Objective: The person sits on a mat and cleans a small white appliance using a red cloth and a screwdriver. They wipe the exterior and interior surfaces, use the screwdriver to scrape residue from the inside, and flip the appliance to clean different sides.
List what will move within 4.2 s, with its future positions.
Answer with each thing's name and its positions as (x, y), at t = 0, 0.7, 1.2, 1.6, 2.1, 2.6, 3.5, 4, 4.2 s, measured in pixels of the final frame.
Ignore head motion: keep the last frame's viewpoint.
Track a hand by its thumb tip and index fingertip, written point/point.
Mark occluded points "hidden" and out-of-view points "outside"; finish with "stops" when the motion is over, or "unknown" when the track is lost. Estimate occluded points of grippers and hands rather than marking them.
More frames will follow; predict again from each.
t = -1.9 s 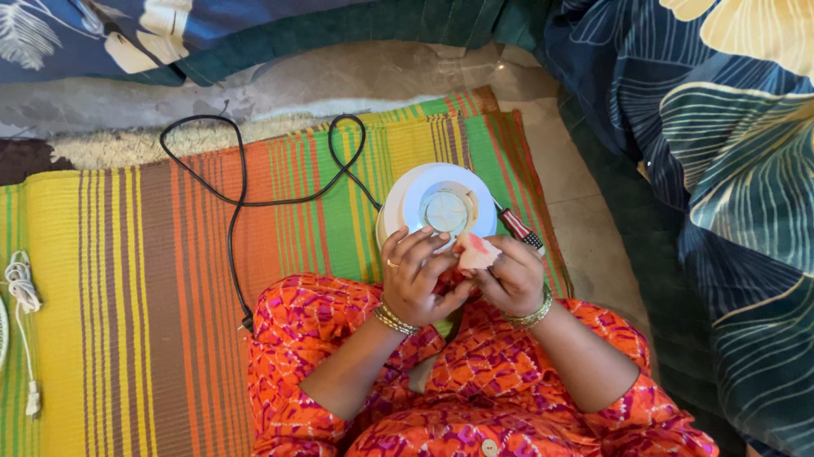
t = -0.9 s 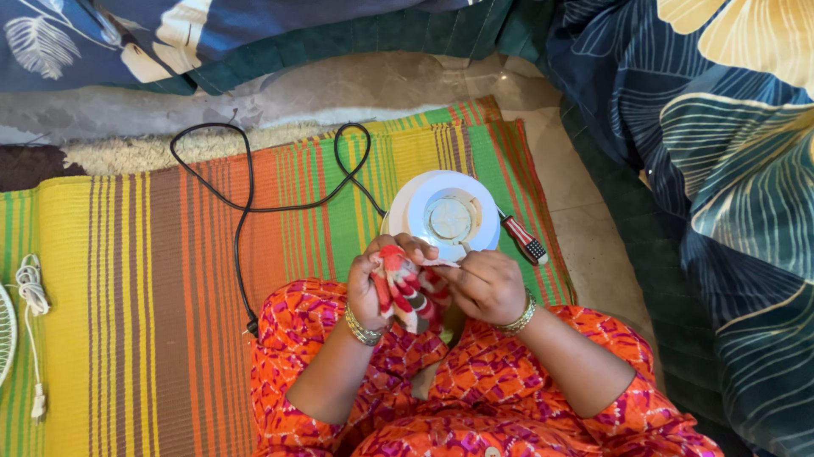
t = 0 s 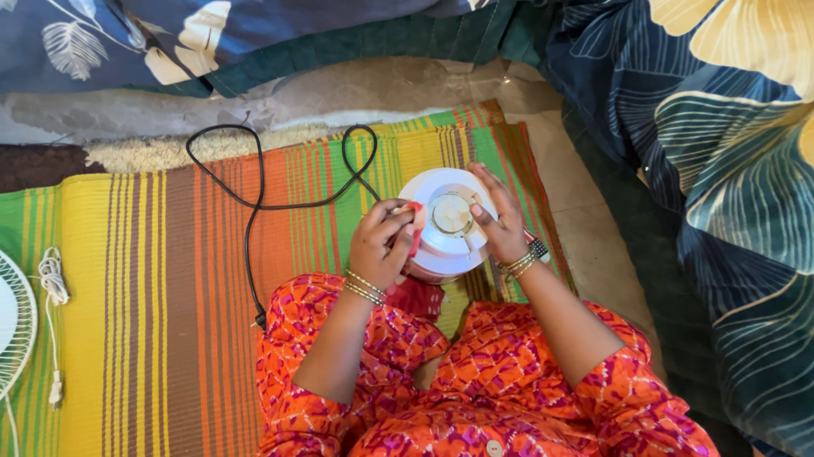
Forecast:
left hand: (409, 226)/(412, 216) (428, 187)/(422, 167) (423, 211)/(410, 181) (417, 207)/(419, 176) (424, 198)/(431, 167) (427, 199)/(431, 170) (428, 198)/(425, 172) (424, 196)/(421, 170) (422, 200)/(419, 171)
right hand: (472, 206)/(475, 169) (478, 194)/(465, 164) (479, 194)/(455, 171) stops

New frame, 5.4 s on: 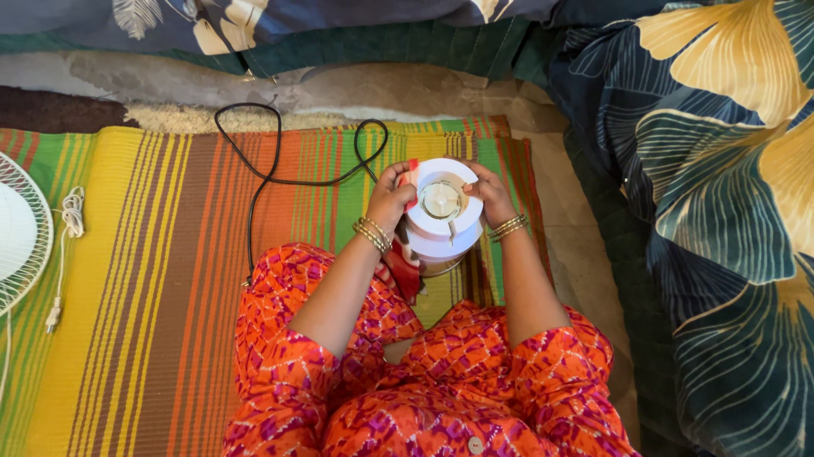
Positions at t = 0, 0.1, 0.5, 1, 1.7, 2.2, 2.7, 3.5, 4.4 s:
white blender base: (440, 215) (441, 215) (440, 217) (438, 215) (434, 209) (423, 218) (403, 184) (397, 172) (400, 174)
red patterned cloth: (402, 267) (402, 269) (404, 269) (395, 232) (387, 240) (362, 240) (371, 227) (364, 219) (358, 207)
left hand: (414, 190)/(413, 166) (415, 189)/(412, 167) (413, 195)/(411, 167) (436, 252)/(397, 211) (452, 254)/(393, 214) (378, 218)/(380, 184) (435, 234)/(406, 194) (436, 224)/(401, 177) (424, 204)/(398, 161)
right hand: (468, 190)/(451, 162) (469, 190)/(450, 163) (468, 192)/(452, 168) (466, 192)/(446, 165) (468, 187)/(463, 143) (383, 211)/(413, 167) (385, 136)/(414, 116) (396, 118)/(432, 115) (397, 112)/(430, 109)

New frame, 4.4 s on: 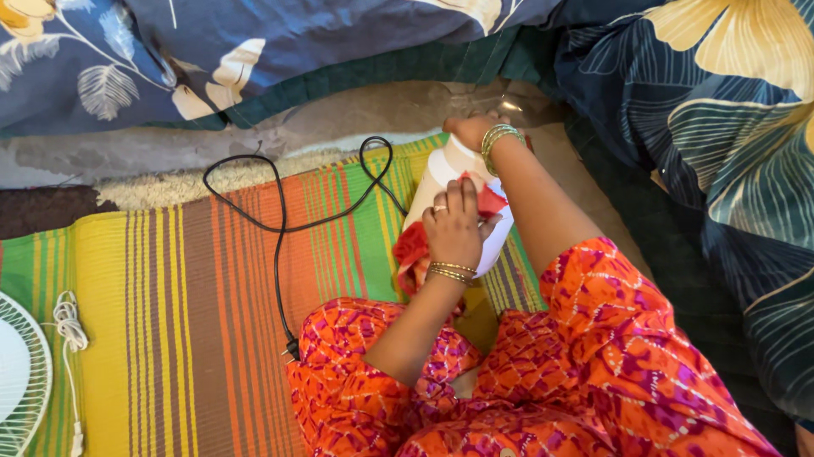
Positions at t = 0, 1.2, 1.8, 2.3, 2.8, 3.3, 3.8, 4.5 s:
white blender base: (460, 190) (458, 203) (471, 209) (460, 209) (462, 211) (476, 217) (488, 236) (498, 231)
red patterned cloth: (430, 235) (441, 280) (447, 251) (442, 282) (439, 283) (466, 253) (475, 283) (497, 295)
left hand: (499, 217)/(465, 179) (525, 259)/(491, 219) (478, 210)/(418, 174) (516, 266)/(510, 269) (514, 269)/(491, 224) (464, 266)/(439, 224) (470, 301)/(454, 262) (502, 326)/(503, 292)
right hand: (443, 128)/(468, 118) (446, 135)/(471, 126) (449, 140)/(468, 127) (448, 144)/(470, 127) (449, 150)/(473, 140) (467, 153)/(461, 143) (528, 230)/(534, 206) (515, 300)/(494, 274)

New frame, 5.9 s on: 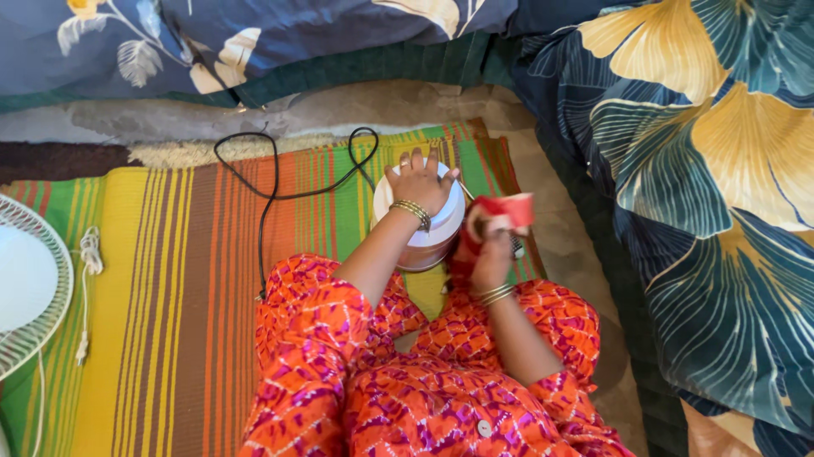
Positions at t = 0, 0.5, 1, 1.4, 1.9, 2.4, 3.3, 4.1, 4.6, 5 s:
white blender base: (420, 216) (409, 214) (401, 222) (376, 241) (351, 252) (357, 239) (404, 201) (407, 200) (407, 204) (414, 202)
red patterned cloth: (490, 226) (455, 218) (439, 185) (430, 220) (388, 223) (403, 207) (458, 215) (442, 233) (447, 224) (456, 209)
left hand: (455, 171)/(432, 147) (450, 176)/(427, 164) (446, 224)/(412, 181) (377, 276)/(348, 236) (348, 258)/(314, 206) (359, 246)/(336, 205) (449, 177)/(419, 152) (435, 163)/(419, 151) (441, 162)/(421, 155) (456, 173)/(426, 145)
right hand: (497, 224)/(484, 220) (465, 178)/(442, 178) (457, 177)/(427, 191) (442, 177)/(426, 188) (364, 262)/(368, 267) (389, 206)/(384, 202) (441, 220)/(438, 212) (407, 246)/(415, 241) (474, 194)/(456, 182) (485, 175)/(479, 167)

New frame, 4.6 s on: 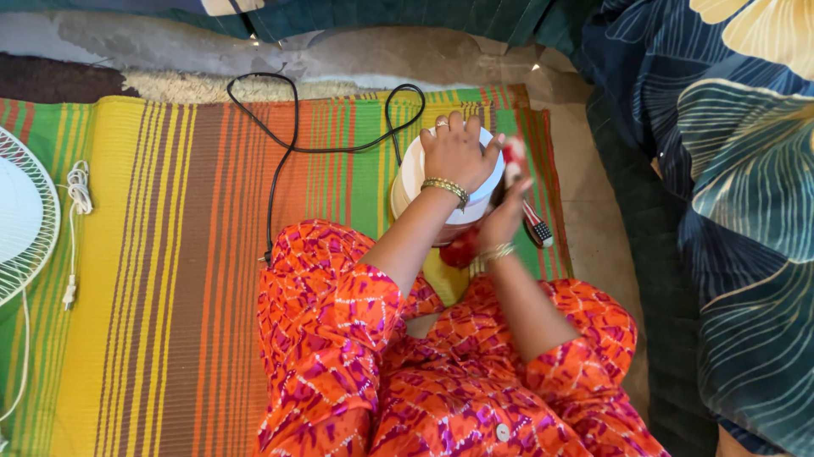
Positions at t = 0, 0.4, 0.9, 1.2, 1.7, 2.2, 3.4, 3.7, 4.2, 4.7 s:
white blender base: (445, 180) (452, 178) (461, 155) (465, 153) (466, 162) (470, 176) (461, 189) stops
red patterned cloth: (490, 209) (506, 195) (564, 184) (467, 230) (493, 258) stops
stars-and-stripes screwdriver: (534, 222) (534, 222) (534, 222) (534, 222) (522, 198) (558, 182) (531, 246) (538, 240) (663, 216) (547, 258)
left hand: (501, 139)/(474, 126) (514, 153)/(480, 114) (520, 103)/(485, 74) (517, 100)/(481, 82) (521, 105)/(487, 83) (534, 149)/(501, 110) (437, 232)/(413, 214) (468, 270)/(459, 248) (473, 252)/(461, 235) (469, 245)/(433, 203)
right hand: (530, 181)/(505, 162) (548, 161)/(540, 149) (621, 144)/(608, 146) (471, 220)/(467, 213) (504, 226)/(534, 203) (562, 166)/(563, 163) (537, 194)/(542, 190) (568, 186)/(589, 179) (681, 216)/(743, 199) (530, 276)/(587, 251)

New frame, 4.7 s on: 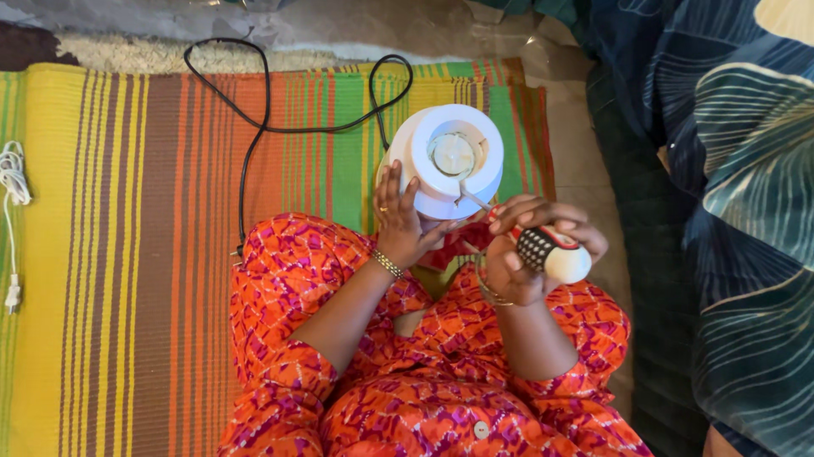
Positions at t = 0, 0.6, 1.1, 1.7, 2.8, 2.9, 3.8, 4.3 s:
red patterned cloth: (460, 244) (460, 244) (458, 259) (283, 311) (270, 309) stops
stars-and-stripes screwdriver: (528, 239) (497, 208) (475, 267) (503, 254) (522, 233) (525, 232) (554, 249) (547, 263)
left hand: (451, 223)/(415, 179) (474, 289)/(484, 272) (448, 272)/(447, 269) (198, 329)/(195, 300) (452, 221)/(423, 181) stops
right hand: (510, 257)/(568, 231) (518, 229)/(523, 184) (493, 242)/(509, 194) (494, 217)/(501, 182) (519, 261)/(519, 217) (519, 263)/(518, 219) (538, 251)/(529, 213) (524, 267)/(522, 222)

